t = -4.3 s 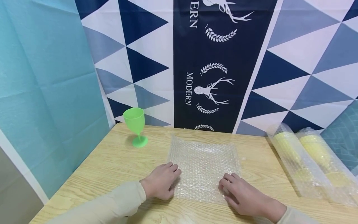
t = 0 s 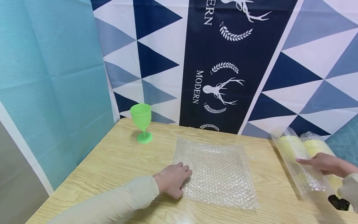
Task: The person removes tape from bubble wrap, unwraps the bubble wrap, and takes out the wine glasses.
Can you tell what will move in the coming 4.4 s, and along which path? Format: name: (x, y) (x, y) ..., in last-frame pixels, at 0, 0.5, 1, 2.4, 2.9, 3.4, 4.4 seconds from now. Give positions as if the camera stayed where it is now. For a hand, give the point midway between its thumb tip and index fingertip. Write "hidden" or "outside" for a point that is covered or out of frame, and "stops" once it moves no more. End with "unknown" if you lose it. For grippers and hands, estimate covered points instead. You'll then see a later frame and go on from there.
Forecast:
yellow plastic wine glass: hidden (290, 156) (288, 157) hidden hidden (232, 152) (213, 158)
bubble wrap sheet: hidden (295, 165) (293, 166) hidden hidden (237, 162) (215, 166)

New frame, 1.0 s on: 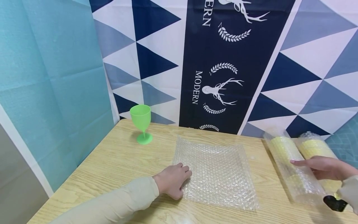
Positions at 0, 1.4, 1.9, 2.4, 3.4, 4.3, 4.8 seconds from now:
yellow plastic wine glass: (288, 157) hidden hidden (231, 152) (213, 158) (215, 159) (216, 159)
bubble wrap sheet: (293, 166) hidden hidden (236, 162) (215, 166) stops
left hand: (189, 185) (189, 185) (188, 186) (189, 185) (187, 185) (208, 168) (216, 162)

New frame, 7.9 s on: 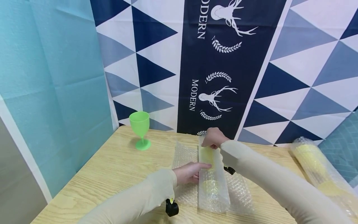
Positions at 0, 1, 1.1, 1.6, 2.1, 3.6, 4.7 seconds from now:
right hand: (212, 145) (214, 144) (213, 144) (217, 145) (218, 145) (221, 146) (221, 148)

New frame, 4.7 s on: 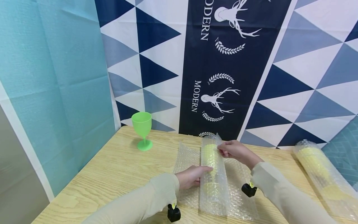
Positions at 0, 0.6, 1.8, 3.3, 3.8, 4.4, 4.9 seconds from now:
bubble wrap sheet: (214, 175) (219, 176) (224, 177) (224, 178) stops
right hand: (223, 150) (235, 153) (258, 166) (247, 185) (240, 201) (237, 207) (237, 206)

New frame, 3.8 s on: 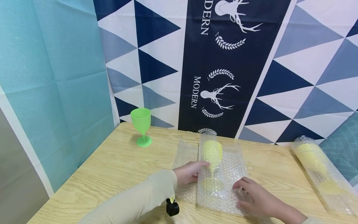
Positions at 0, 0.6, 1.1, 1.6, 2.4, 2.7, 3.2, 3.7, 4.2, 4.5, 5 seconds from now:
bubble wrap sheet: (222, 174) (221, 175) (220, 175) (218, 174) (214, 174) stops
left hand: (214, 166) (214, 166) (210, 164) (205, 157) (202, 182) (194, 186) (188, 193) (190, 191) (191, 188) (190, 187) (199, 174)

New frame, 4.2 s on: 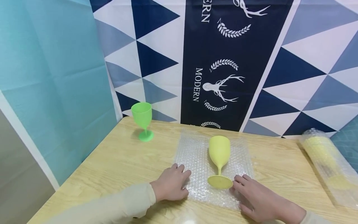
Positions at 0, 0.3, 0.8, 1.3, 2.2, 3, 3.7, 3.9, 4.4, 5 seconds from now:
left hand: (193, 184) (192, 183) (200, 170) (215, 148) (226, 137) (235, 139) stops

